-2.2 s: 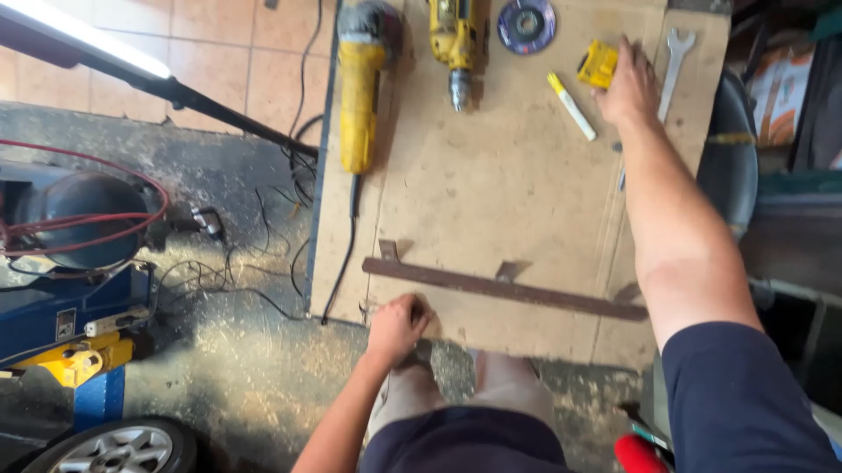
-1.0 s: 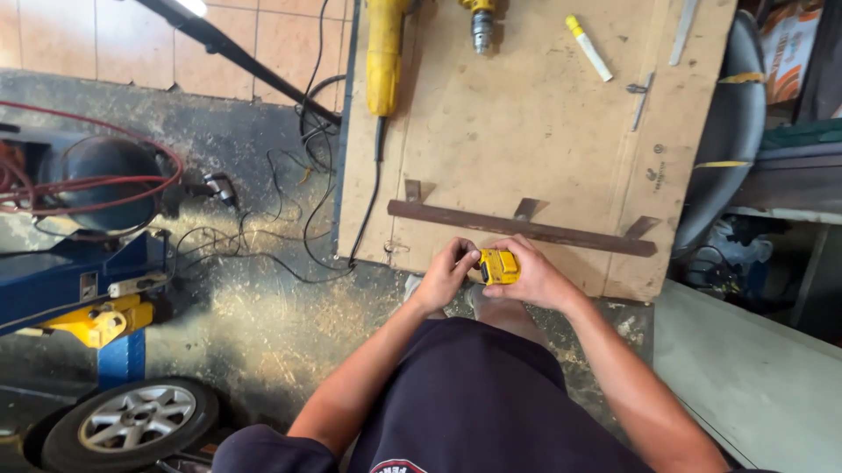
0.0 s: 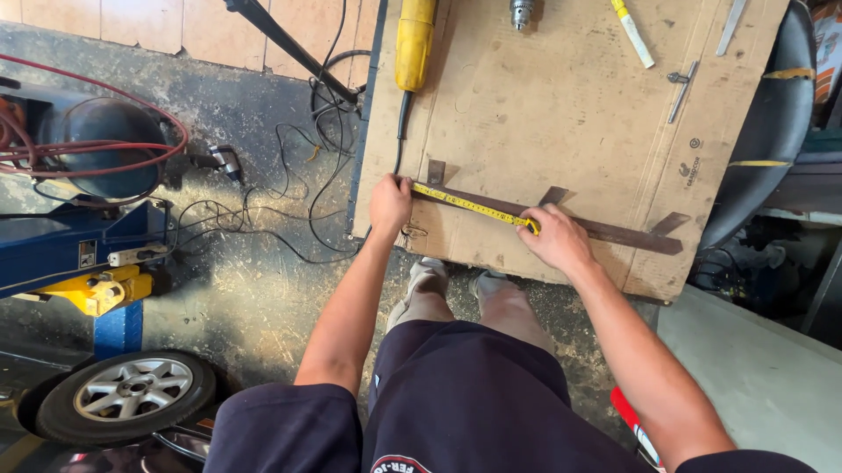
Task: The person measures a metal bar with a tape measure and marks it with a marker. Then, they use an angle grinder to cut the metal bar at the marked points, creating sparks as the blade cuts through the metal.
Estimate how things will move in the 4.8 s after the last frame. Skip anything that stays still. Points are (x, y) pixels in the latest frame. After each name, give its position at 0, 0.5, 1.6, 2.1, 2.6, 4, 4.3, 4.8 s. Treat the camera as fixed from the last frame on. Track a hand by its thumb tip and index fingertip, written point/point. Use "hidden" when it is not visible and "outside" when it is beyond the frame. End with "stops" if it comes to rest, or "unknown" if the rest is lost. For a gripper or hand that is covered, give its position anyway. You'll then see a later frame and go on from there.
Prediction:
yellow tape measure: (533, 227) (531, 221) (572, 222) (566, 221) (564, 221) stops
white paint marker with yellow tip: (633, 34) (633, 34) (633, 34) (633, 34) (633, 34) (630, 41) (614, 65) (530, 161)
left hand: (409, 178)/(405, 184) (415, 181)/(407, 189) (411, 181)/(407, 190) (408, 179)/(404, 190) (409, 181)/(404, 189) (609, 37)/(631, 16) (570, 64)/(587, 52) (500, 179)/(507, 166)
right hand: (517, 231)/(521, 222) (517, 225)/(522, 218) (570, 232)/(553, 218) (568, 232)/(551, 222) (557, 231)/(553, 221) (570, 231)/(549, 220) (552, 224)/(546, 224) (551, 237)/(555, 230)

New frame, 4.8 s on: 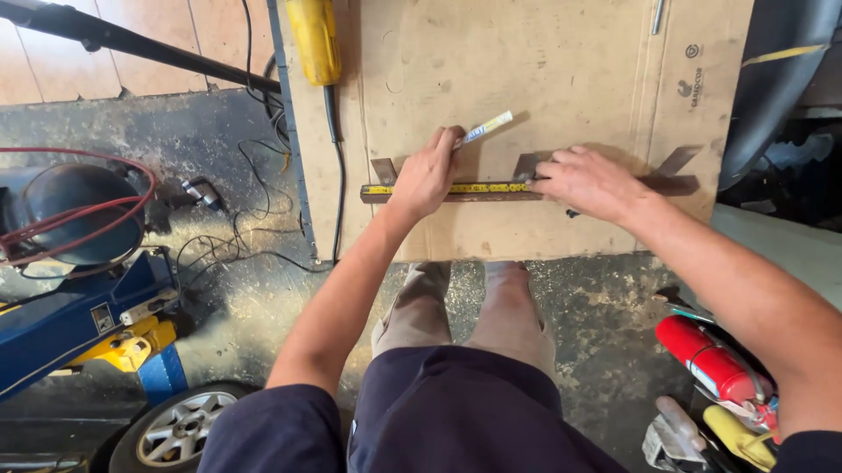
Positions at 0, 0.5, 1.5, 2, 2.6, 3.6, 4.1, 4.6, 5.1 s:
white paint marker with yellow tip: (479, 131) (479, 127) (495, 226) (498, 222) (496, 222) (496, 223) (496, 223) (468, 178) (485, 140)
left hand: (459, 154)/(464, 137) (467, 143)/(462, 133) (506, 222)/(502, 218) (507, 215)/(502, 217) (504, 212)/(501, 216) (506, 216)/(500, 217) (507, 216)/(501, 217) (491, 179)/(478, 166) (502, 166)/(491, 155)

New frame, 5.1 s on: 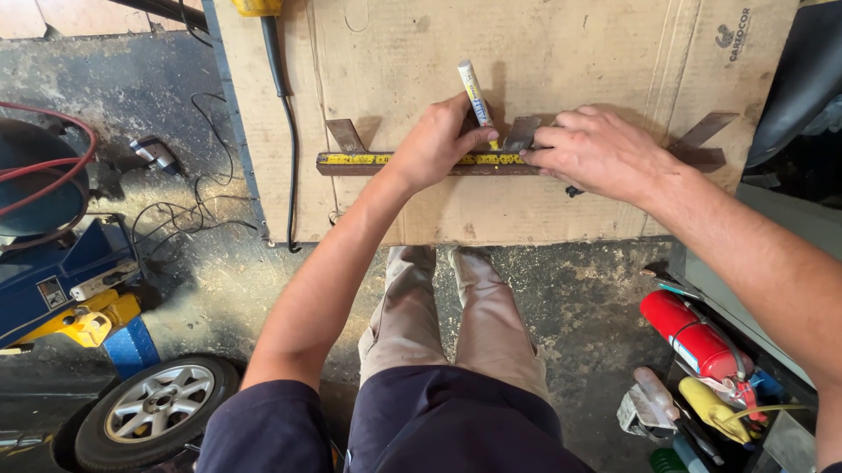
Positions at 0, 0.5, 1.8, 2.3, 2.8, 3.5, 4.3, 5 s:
yellow tape measure: (543, 158) (544, 158) (543, 157) (543, 157) (543, 156) (546, 157) (531, 188) (532, 192)
white paint marker with yellow tip: (478, 104) (480, 105) (479, 106) (478, 104) (475, 103) (274, 184) (251, 194) (275, 178)
left hand: (498, 138)/(484, 123) (496, 139)/(479, 126) (494, 137)/(478, 125) (493, 134)/(477, 125) (492, 132)/(478, 123) (311, 183)/(314, 167) (293, 183)/(284, 201) (325, 181)/(305, 195)
right hand: (541, 170)/(541, 163) (538, 170)/(542, 162) (548, 168)/(528, 155) (547, 170)/(528, 156) (548, 170)/(527, 155) (540, 172)/(538, 162) (539, 193)/(525, 184) (539, 195)/(525, 190)

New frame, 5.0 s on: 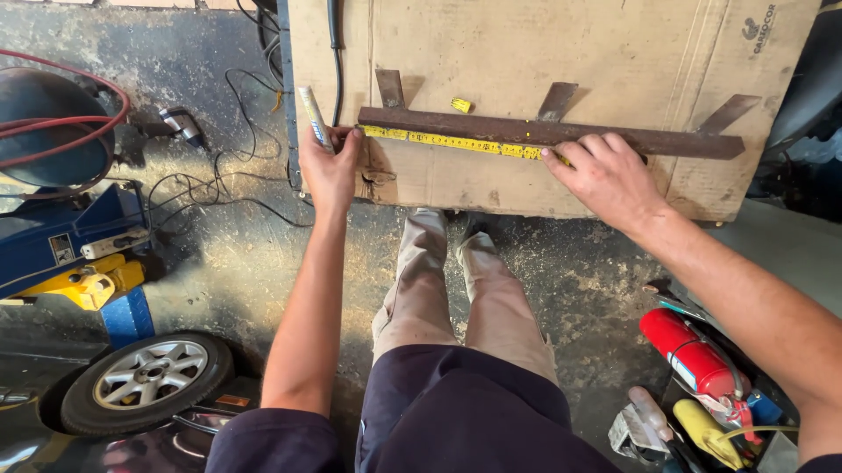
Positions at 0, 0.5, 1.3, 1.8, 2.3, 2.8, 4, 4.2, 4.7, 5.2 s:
yellow tape measure: (559, 156) (564, 151) (571, 135) stops
white paint marker with yellow tip: (316, 121) (327, 113) (313, 101) (307, 105) (306, 106) (278, 106) (513, 180) stops
left hand: (362, 131)/(342, 142) (364, 128)/(356, 129) (361, 119)/(337, 125) (360, 120)/(330, 128) (357, 117)/(329, 128) (317, 101)/(317, 112) (526, 171)/(523, 165) stops
right hand: (564, 163)/(551, 158) (567, 152)/(554, 149) (574, 135)/(564, 134) (573, 137)/(567, 139) stops

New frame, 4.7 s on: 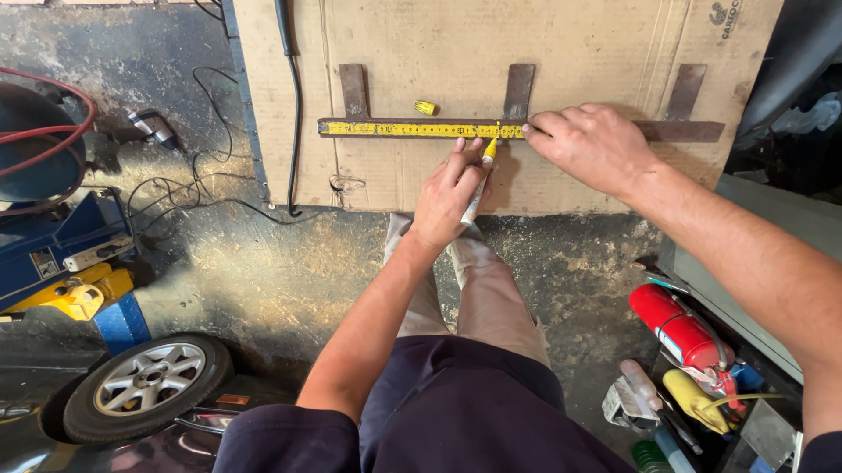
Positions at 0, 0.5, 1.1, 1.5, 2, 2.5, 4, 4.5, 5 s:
yellow tape measure: (542, 131) (542, 131) (542, 131) (542, 131) (541, 129) (540, 130) (532, 135) (530, 135) (575, 42)
white paint marker with yellow tip: (480, 184) (479, 185) (480, 183) (473, 192) (412, 31) (438, 46) (247, 151) (244, 175) (320, 155)
yellow marker cap: (425, 106) (425, 106) (425, 106) (425, 106) (425, 106) (425, 106) hidden (292, 172) (362, 168)
left hand: (493, 180)/(487, 171) (494, 179)/(488, 172) (493, 177)/(487, 170) (487, 182)/(482, 177) (427, 46)/(407, 41) (444, 57)/(420, 58) (300, 153)/(272, 165) (301, 173)/(273, 186) (376, 182)/(366, 174)
right hand: (543, 134)/(539, 135) (544, 136)/(539, 136) (542, 135)/(539, 135) (540, 138)/(539, 136) (557, 132)/(530, 127) (552, 134)/(528, 129) (535, 150)/(517, 127) (517, 149)/(507, 72) outside

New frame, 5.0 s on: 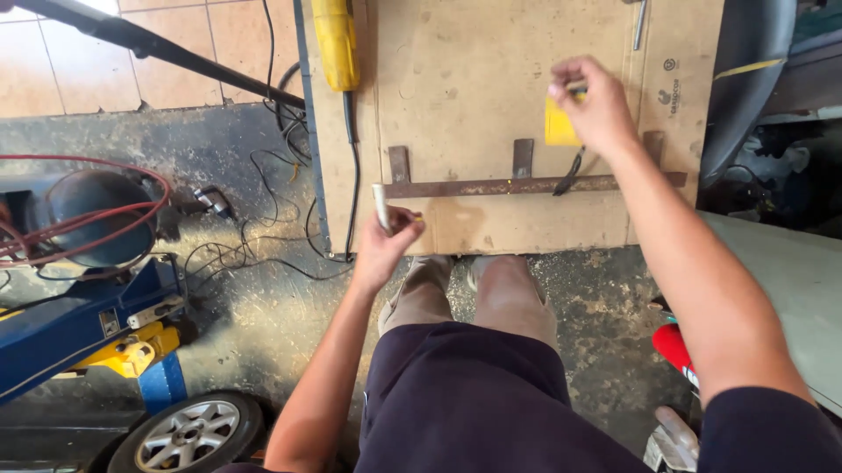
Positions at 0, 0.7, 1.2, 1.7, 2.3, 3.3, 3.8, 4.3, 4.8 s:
yellow tape measure: (563, 122) outside outside stops
white paint marker with yellow tip: (382, 210) (460, 198) (472, 115) (487, 103) (467, 110) (496, 210) (519, 193) (551, 25) outside
yellow marker cap: (416, 217) (490, 208) (518, 118) (553, 108) (515, 164) (536, 205) (552, 193) (564, 54) outside
left hand: (423, 228)/(414, 223) (497, 210)/(486, 208) (523, 119)/(491, 127) (480, 69)/(509, 100) (439, 87)/(477, 106) (509, 224)/(517, 217) (530, 202)/(533, 184) (468, 225)/(462, 203) (463, 253)/(458, 240)
right hand: (553, 93)/(553, 77) outside (541, 45)/(533, 33) (545, 117)/(550, 87) (508, 172)/(516, 149) (537, 211)/(539, 194) (554, 197)/(553, 190) (562, 52)/(580, 53) outside

